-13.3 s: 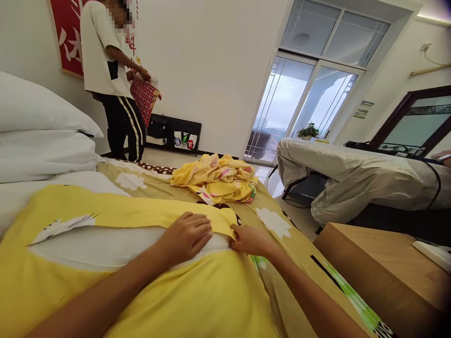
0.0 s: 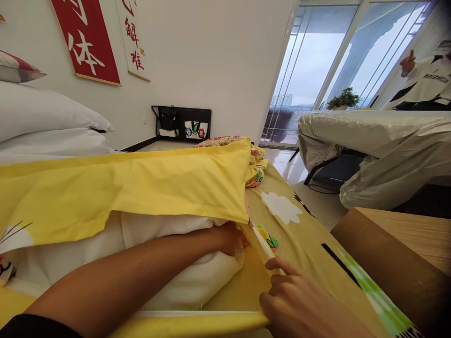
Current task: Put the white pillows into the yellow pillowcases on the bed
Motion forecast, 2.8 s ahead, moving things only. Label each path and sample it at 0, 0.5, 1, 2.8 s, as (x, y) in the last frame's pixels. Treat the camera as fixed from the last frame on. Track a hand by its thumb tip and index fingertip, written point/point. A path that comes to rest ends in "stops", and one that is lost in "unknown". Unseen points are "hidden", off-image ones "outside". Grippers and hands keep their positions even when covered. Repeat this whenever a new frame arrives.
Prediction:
left hand: (238, 251)/(240, 247) (244, 241)/(259, 237) (239, 277)/(254, 236) (267, 253)/(256, 247)
right hand: (274, 297)/(277, 326) (271, 298)/(275, 329) (283, 302)/outside (276, 298)/(282, 331)

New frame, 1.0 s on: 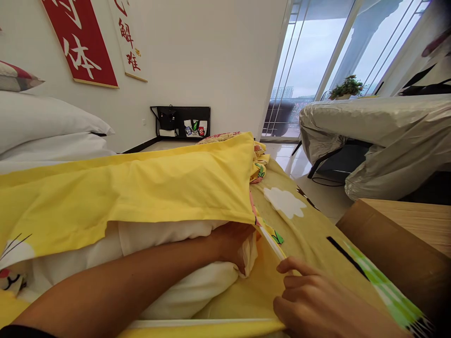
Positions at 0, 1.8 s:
left hand: (244, 273)/(257, 232) (271, 249)/(260, 243)
right hand: (288, 297)/(295, 334) (281, 294)/(288, 326)

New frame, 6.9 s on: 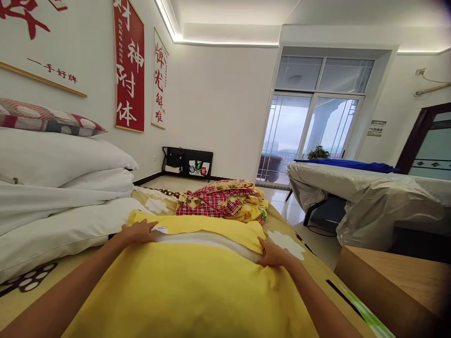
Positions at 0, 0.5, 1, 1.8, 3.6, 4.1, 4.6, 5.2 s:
yellow pillowcase: (197, 284) (200, 280) (196, 288) (199, 276) (199, 281) (207, 288) (203, 279) (216, 275)
white pillow: (204, 239) (209, 225) (204, 238) (207, 241) (207, 239) (215, 236) (212, 241) (220, 237)
right hand: (257, 266)/(254, 238) (261, 236)/(264, 234) (261, 259)/(261, 253) (236, 249)/(247, 263) (240, 252)/(251, 255) (244, 226)/(254, 239) (234, 254)/(247, 265) (261, 247)/(271, 257)

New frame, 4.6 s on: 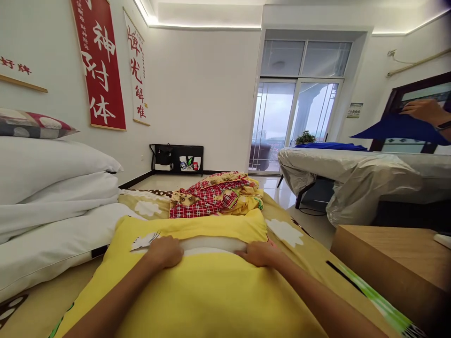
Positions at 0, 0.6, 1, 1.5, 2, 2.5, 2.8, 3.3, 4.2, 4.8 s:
yellow pillowcase: (204, 289) (216, 284) (222, 285) (211, 291) (183, 279) (175, 283) (162, 286) (160, 292) (164, 290) (160, 304)
white pillow: (211, 245) (217, 239) (198, 239) (195, 240) (191, 236) (215, 238) (205, 239) (205, 240) (208, 242) (200, 242)
left hand: (179, 251)/(176, 256) (174, 243)/(171, 251) (270, 258)/(263, 255) (254, 264)/(253, 258) (135, 234)/(137, 242) (139, 225)/(142, 235) (127, 238)/(135, 232) (129, 257)/(133, 252) (124, 257)/(131, 251) (126, 261)/(133, 255)
right hand: (235, 255)/(249, 264) (263, 243)/(274, 252) (273, 245)/(272, 249) (273, 239)/(275, 246) (209, 245)/(201, 238) (158, 257)/(165, 268) (146, 243)/(146, 247) (142, 254)/(137, 256) (145, 247)/(141, 248) (146, 259)/(142, 263)

